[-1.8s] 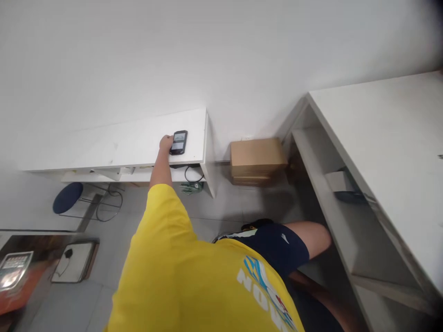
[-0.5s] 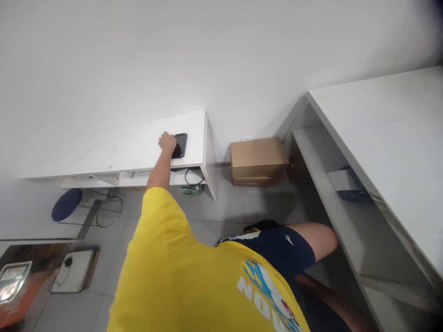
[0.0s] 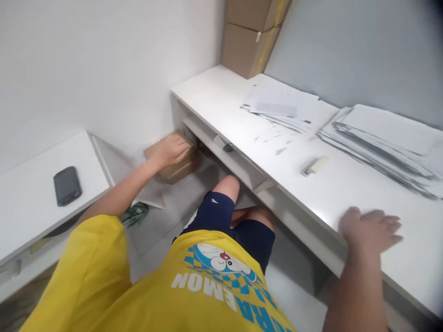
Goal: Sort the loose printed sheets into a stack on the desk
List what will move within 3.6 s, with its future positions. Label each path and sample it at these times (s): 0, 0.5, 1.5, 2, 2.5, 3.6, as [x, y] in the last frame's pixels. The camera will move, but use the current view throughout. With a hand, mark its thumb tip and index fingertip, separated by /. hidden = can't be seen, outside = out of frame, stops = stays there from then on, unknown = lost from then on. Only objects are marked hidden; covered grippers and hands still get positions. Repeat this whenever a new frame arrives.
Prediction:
sheet with grey block of print: [273, 103] [278, 97] [281, 105] [278, 111] [280, 97] [265, 100]
sheet printed with tables: hidden hidden hidden hidden [263, 119] [248, 123]
left hand: [187, 152]/[190, 151] [273, 117]/[279, 107] [268, 106]/[260, 97] [256, 104]/[250, 102] [259, 93]/[248, 91] [240, 90]/[238, 95]
right hand: [357, 205]/[381, 211] [352, 197]/[372, 201] [352, 197]/[370, 198] [354, 198]/[372, 200] [352, 193]/[370, 196] [352, 194]/[370, 196]

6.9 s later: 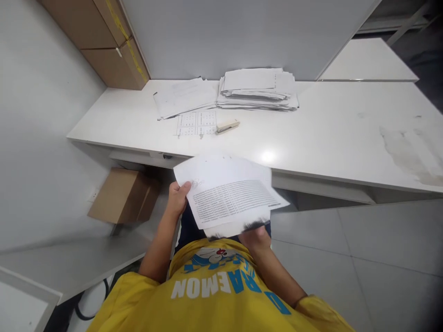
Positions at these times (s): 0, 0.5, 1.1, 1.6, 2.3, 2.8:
sheet with grey block of print: [227, 192] [235, 177] [241, 177] [241, 171] [240, 164] [236, 152]
large sheet with ragged dark edge: [246, 224] [290, 183] [286, 182] [288, 179] [287, 173] [281, 163]
left hand: [190, 182]/[193, 187] [209, 168]/[207, 179] [221, 171]/[216, 174] [221, 163]/[219, 168] [209, 156]/[206, 152] [211, 127]/[219, 126]

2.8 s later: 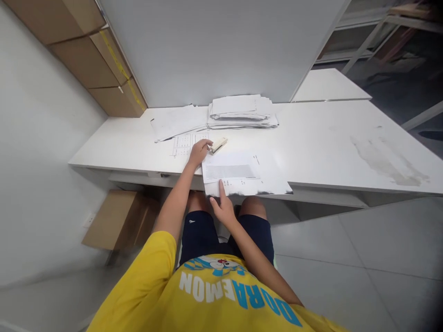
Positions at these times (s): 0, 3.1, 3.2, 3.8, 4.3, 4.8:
sheet with grey block of print: [230, 168] [239, 157] [239, 155] [235, 157] [267, 132] hidden
large sheet with ragged dark edge: [271, 175] [289, 170] [293, 166] [285, 165] [308, 128] hidden
cream stapler: [217, 145] [239, 132] [236, 132] [230, 134] [220, 142] [217, 145]
left hand: [205, 146]/[212, 145] [214, 162]/[236, 166] [216, 157]/[238, 155] [215, 147]/[233, 133] [210, 149]/[218, 135] [209, 153]/[219, 140]
right hand: [212, 198]/[220, 181] [211, 184]/[221, 161] [212, 181]/[223, 160] [216, 182]/[223, 168] [275, 154]/[277, 130] unknown

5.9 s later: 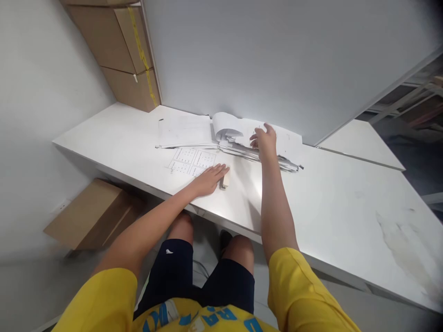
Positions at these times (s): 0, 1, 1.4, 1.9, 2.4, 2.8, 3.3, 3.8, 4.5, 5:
sheet with grey block of print: [227, 125] [192, 136] [251, 95] [257, 134] [245, 138] [249, 133] stops
sheet printed with tables: [192, 162] [192, 162] [192, 162] [192, 162] [192, 162] [192, 162] [192, 164] [184, 186] [187, 190] [187, 190]
sheet with lines of text: hidden hidden hidden hidden hidden hidden hidden [186, 129] [193, 129] [184, 169]
left hand: [215, 182]/[229, 169] [218, 181]/[230, 169] [216, 181]/[229, 168] [215, 181]/[228, 168] [215, 181]/[227, 168] [212, 174]/[220, 156] [192, 152]/[185, 140] [182, 174]/[176, 161] [184, 134]/[184, 130] [166, 175]/[174, 175]
right hand: [254, 130]/[259, 125] [210, 138]/[207, 137] [284, 107]/[277, 101] [259, 152]/[257, 145] [252, 143]/[247, 142] [253, 171]/[260, 158] [275, 196]/[278, 190] [269, 194]/[273, 190] [268, 192]/[274, 186] unknown

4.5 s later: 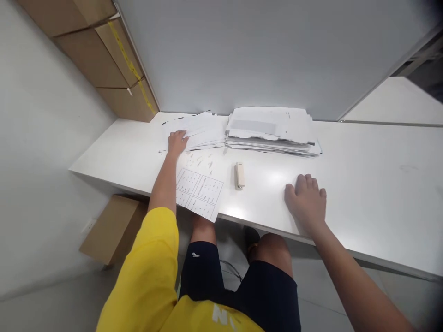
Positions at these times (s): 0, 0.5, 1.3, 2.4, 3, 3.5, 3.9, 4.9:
sheet printed with tables: [199, 193] [199, 193] hidden [236, 199] hidden hidden hidden hidden
sheet with lines of text: [194, 132] [194, 176] [196, 207] [244, 199] [270, 217] [268, 205] [277, 202] [316, 195]
left hand: [186, 139]/[185, 135] [176, 186]/[184, 184] [164, 203]/[174, 201] [215, 193]/[215, 185] [214, 196]/[218, 194] [232, 175]/[235, 164] [243, 192]/[252, 177] [237, 189]/[235, 166]

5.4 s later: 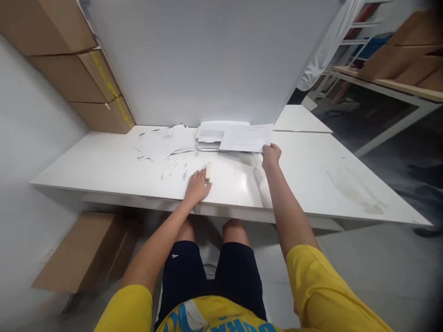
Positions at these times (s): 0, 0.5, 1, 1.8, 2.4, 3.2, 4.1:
sheet with lines of text: [246, 138] [230, 135] stops
bunch of loose white sheets: [165, 141] [165, 141] [165, 141] [169, 151] [170, 148] [172, 145] [165, 145]
left hand: [210, 183]/[206, 170] [208, 183]/[204, 170] [197, 175]/[195, 160] [163, 159]/[152, 152] [150, 159]/[146, 154] [148, 151]/[150, 153] [143, 162]/[142, 158]

